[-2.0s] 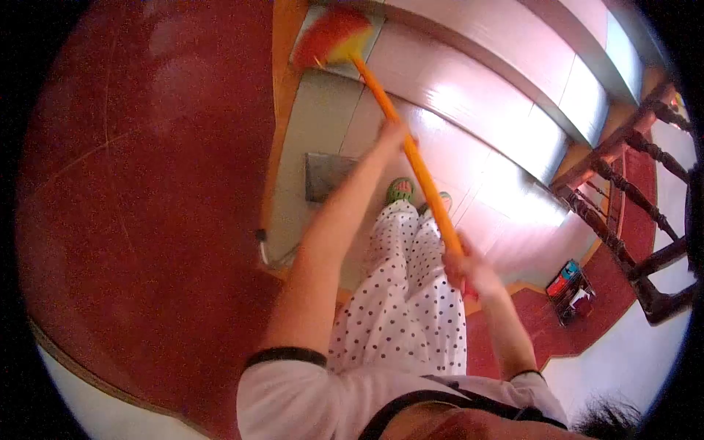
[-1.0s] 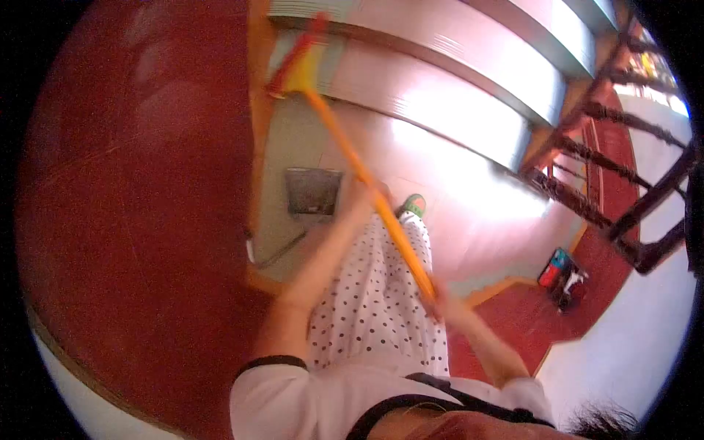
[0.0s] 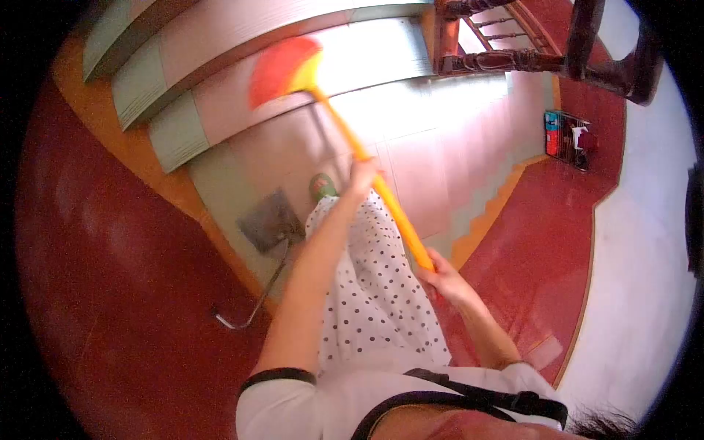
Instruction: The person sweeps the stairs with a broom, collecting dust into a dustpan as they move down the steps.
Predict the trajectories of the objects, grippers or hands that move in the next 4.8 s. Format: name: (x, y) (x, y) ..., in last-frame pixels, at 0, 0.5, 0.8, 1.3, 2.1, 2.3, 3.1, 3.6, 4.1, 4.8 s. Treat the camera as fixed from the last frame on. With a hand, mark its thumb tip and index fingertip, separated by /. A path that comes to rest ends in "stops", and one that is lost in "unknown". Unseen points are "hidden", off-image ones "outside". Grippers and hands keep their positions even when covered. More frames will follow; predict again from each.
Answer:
orange-handled broom with red bristles: (351, 139) (423, 187) (426, 186) (400, 206) (259, 219) (287, 226) (395, 217) (392, 190) (392, 222) (443, 219)
left hand: (374, 160)/(373, 160) (440, 236)/(429, 218) (425, 215)/(420, 205) (414, 244)/(398, 228) (289, 218)/(292, 219) (335, 238)/(335, 236) (434, 251)/(426, 248) (401, 201)/(400, 202) (395, 243)/(393, 242) (436, 247)/(429, 252)
right hand: (417, 269)/(416, 257) (424, 356)/(428, 336) (423, 316)/(423, 305) (420, 346)/(419, 332) (324, 271)/(322, 261) (385, 317)/(380, 298) (449, 332)/(447, 314) (439, 259)/(434, 252) (424, 315)/(419, 302) (452, 316)/(451, 307)

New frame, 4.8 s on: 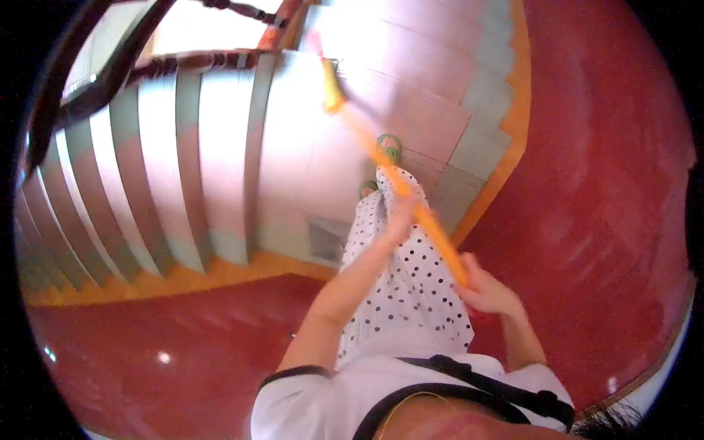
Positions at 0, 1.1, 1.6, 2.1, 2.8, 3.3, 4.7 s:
orange-handled broom with red bristles: (385, 163) (409, 286) (364, 327) (364, 322) (286, 287) (371, 303) (397, 314)
long-handled metal dustpan: (327, 240) (327, 240) (327, 240) (327, 240) (356, 252) (447, 166) (417, 151)
left hand: (416, 191)/(421, 196) (375, 310)/(368, 305) (336, 271)/(338, 265) (334, 317)/(338, 325) (378, 302)/(380, 300) (460, 242)/(449, 228) (438, 177)/(413, 188)
right hand: (457, 285)/(458, 268) (375, 321)/(375, 311) (356, 333)/(355, 330) (345, 333)/(343, 331) (275, 294)/(276, 294) (341, 322)/(342, 316) (389, 323)/(388, 322)

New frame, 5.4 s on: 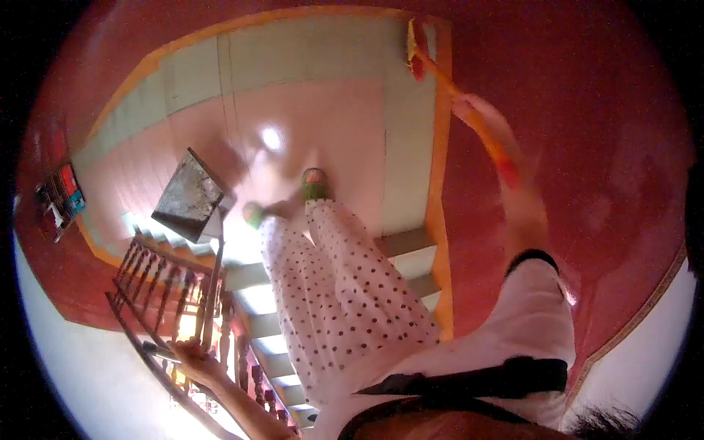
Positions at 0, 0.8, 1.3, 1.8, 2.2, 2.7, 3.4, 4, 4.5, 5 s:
orange-handled broom with red bristles: (453, 91) (389, 169) (357, 239) (427, 239) (294, 229) (468, 171) (307, 157) (277, 194) (385, 188) (266, 170)
long-handled metal dustpan: (194, 200) (241, 165) (218, 189) (189, 227) (199, 222) (199, 218) (197, 218) (211, 210) (222, 214) (223, 207)
left hand: (172, 345)/(190, 349) (196, 343)/(186, 337) (200, 334)/(176, 323) (187, 339)/(163, 330) (167, 340)/(163, 333) (172, 344)/(178, 341) (176, 342)/(183, 341) (210, 307)/(212, 313) (227, 295)/(228, 296) (222, 280)/(222, 278)
right hand: (474, 110)/(475, 110) (424, 224)/(414, 211) (370, 269)/(364, 263) (429, 264)/(426, 264) (307, 252)/(303, 249) (468, 193)/(466, 193) (347, 211)/(340, 189) (310, 233)/(307, 228) (394, 211)/(396, 213) (296, 203)/(294, 199)

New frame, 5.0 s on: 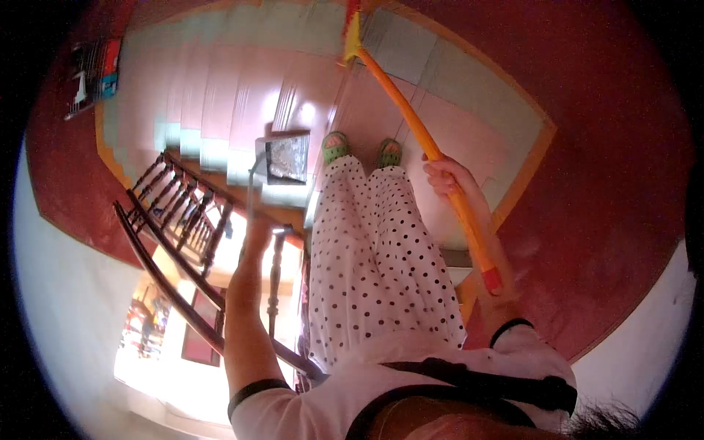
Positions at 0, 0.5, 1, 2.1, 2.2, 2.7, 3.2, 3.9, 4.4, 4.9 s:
orange-handled broom with red bristles: (420, 132) (459, 198) (489, 239) (597, 335) (603, 330) (549, 378) (428, 418) (422, 367) (437, 358) (461, 377)
long-handled metal dustpan: (283, 158) (292, 158) (325, 197) hidden hidden hidden (382, 291) stops
left hand: (268, 225)/(267, 223) (297, 230)/(296, 217) (310, 219)/(304, 205) (584, 346)/(582, 341) (592, 340)/(590, 335) (547, 377)/(546, 374) (437, 411)/(435, 411) (431, 364)/(429, 364) (442, 350)/(442, 349) (461, 382)/(460, 381)
right hand: (438, 167)/(431, 165) (454, 222)/(452, 222) (478, 275)/(474, 277) (518, 351)/(519, 349) (528, 342)/(529, 340) (471, 378)/(474, 374) (431, 405)/(434, 403) (433, 368)/(435, 366) (447, 367)/(449, 363) (455, 376)/(457, 371)

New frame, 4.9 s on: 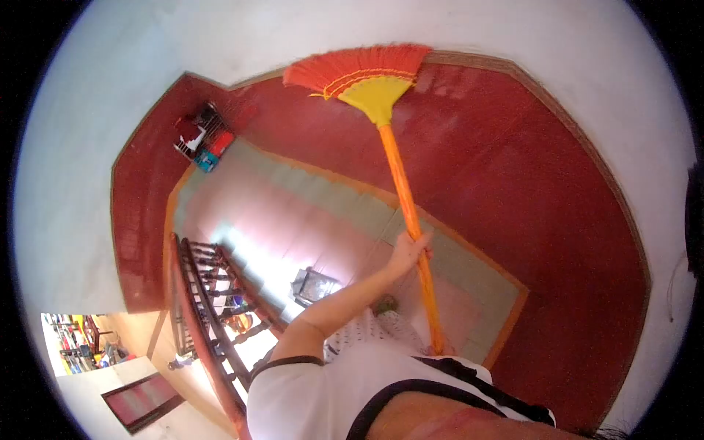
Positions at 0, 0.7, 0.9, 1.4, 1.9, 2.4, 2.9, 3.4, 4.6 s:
orange-handled broom with red bristles: (400, 181) (459, 203) (505, 248) (431, 217) (442, 202) (406, 153) (421, 151) (313, 98) (459, 142)
long-handled metal dustpan: (316, 288) (316, 288) (316, 288) (292, 256) (299, 262) (287, 241) (248, 223) (250, 223) (246, 228)
left hand: (418, 229)/(415, 235) (438, 207)/(434, 216) (360, 240)/(357, 242) (295, 232)/(287, 213) (286, 243)/(285, 240) (221, 194)/(217, 199) (140, 192)/(142, 206) (156, 187)/(158, 199) (203, 199)/(205, 203)
right hand: (425, 337)/(428, 326) (467, 230)/(461, 233) (500, 254)/(498, 257) (429, 208)/(429, 213) (451, 213)/(451, 216) (410, 154)/(411, 158) (429, 162)/(430, 167) (350, 134)/(349, 136) (427, 144)/(443, 142)

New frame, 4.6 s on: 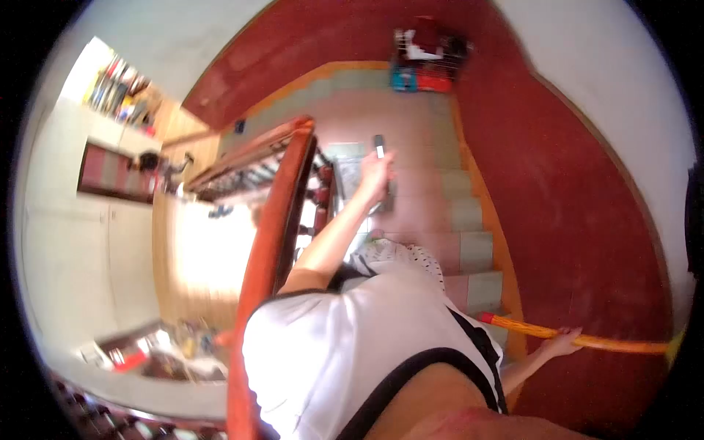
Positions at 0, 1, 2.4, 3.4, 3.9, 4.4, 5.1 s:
orange-handled broom with red bristles: (594, 342) (471, 248) (484, 349) (498, 343) (484, 357) (476, 361) (443, 360)
long-handled metal dustpan: (354, 181) (395, 173) (478, 275) (493, 291) (489, 288) (489, 300) (483, 298)
left hand: (395, 150)/(390, 154) (412, 137)/(411, 145) (518, 250)/(515, 241) (524, 278)/(524, 267) (525, 273)/(521, 265) (527, 284)/(524, 275) (518, 281)/(517, 273)
right hand: (582, 322)/(585, 327) (463, 268)/(463, 271) (478, 346)/(473, 347) (492, 342)/(484, 343) (478, 360)/(467, 362) (470, 364)/(459, 368) (435, 359)/(423, 360)

